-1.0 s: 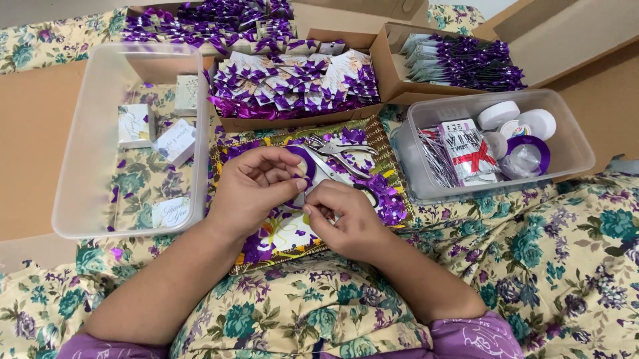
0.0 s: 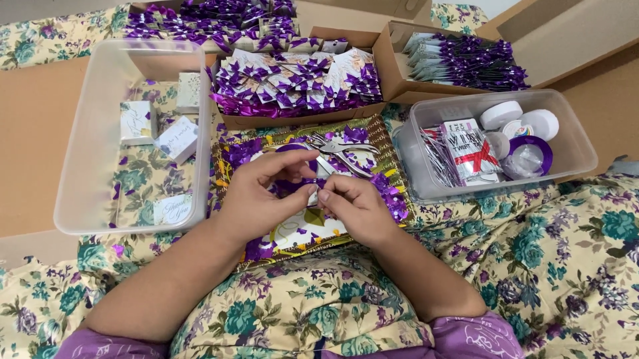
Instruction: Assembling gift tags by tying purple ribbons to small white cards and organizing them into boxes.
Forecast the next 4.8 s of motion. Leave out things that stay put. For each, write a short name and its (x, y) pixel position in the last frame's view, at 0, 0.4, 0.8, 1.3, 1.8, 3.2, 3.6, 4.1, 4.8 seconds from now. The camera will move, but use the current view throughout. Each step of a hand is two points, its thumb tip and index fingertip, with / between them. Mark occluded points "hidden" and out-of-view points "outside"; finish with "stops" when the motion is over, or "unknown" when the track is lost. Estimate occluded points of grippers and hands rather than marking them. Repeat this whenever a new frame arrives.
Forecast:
left hand: (314, 192)/(313, 154) (310, 196)/(319, 161) (311, 199)/(319, 162) (313, 200)/(332, 182) (309, 197)/(319, 164) (305, 188)/(312, 183) (308, 183)/(311, 177) (315, 195)/(319, 190) (306, 190)/(311, 187)
right hand: (323, 195)/(323, 210) (324, 200)/(324, 216) (321, 192)/(316, 194) (328, 189)/(321, 192) (323, 194)/(317, 201) (329, 185)/(321, 189) (321, 197)/(321, 179) (322, 197)/(324, 193) (327, 191)/(321, 188)

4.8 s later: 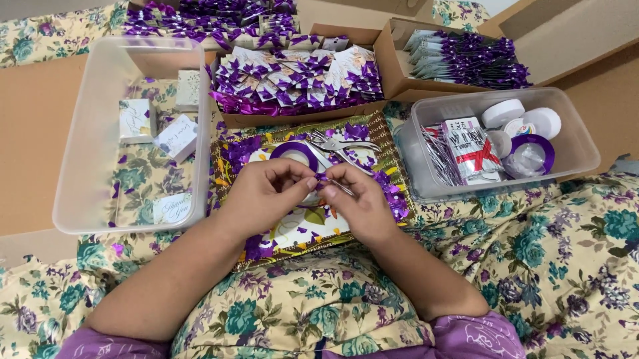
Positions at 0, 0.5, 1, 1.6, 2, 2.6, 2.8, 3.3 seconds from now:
small purple ribbon bow with silver twist tie: (321, 181) (311, 186) (315, 180) (316, 190) (331, 199) (320, 179) stops
left hand: (306, 187)/(311, 185) (302, 185)/(305, 187) (302, 181)/(308, 176) (306, 196)/(310, 190) (314, 204)/(321, 201) (312, 188)/(316, 178) stops
right hand: (326, 189)/(320, 185) (318, 198)/(312, 202) (327, 187)/(320, 189) (319, 193)/(316, 189) (335, 182)/(323, 177) (325, 189)/(323, 192) (323, 192)/(325, 197) (322, 204)/(325, 202)

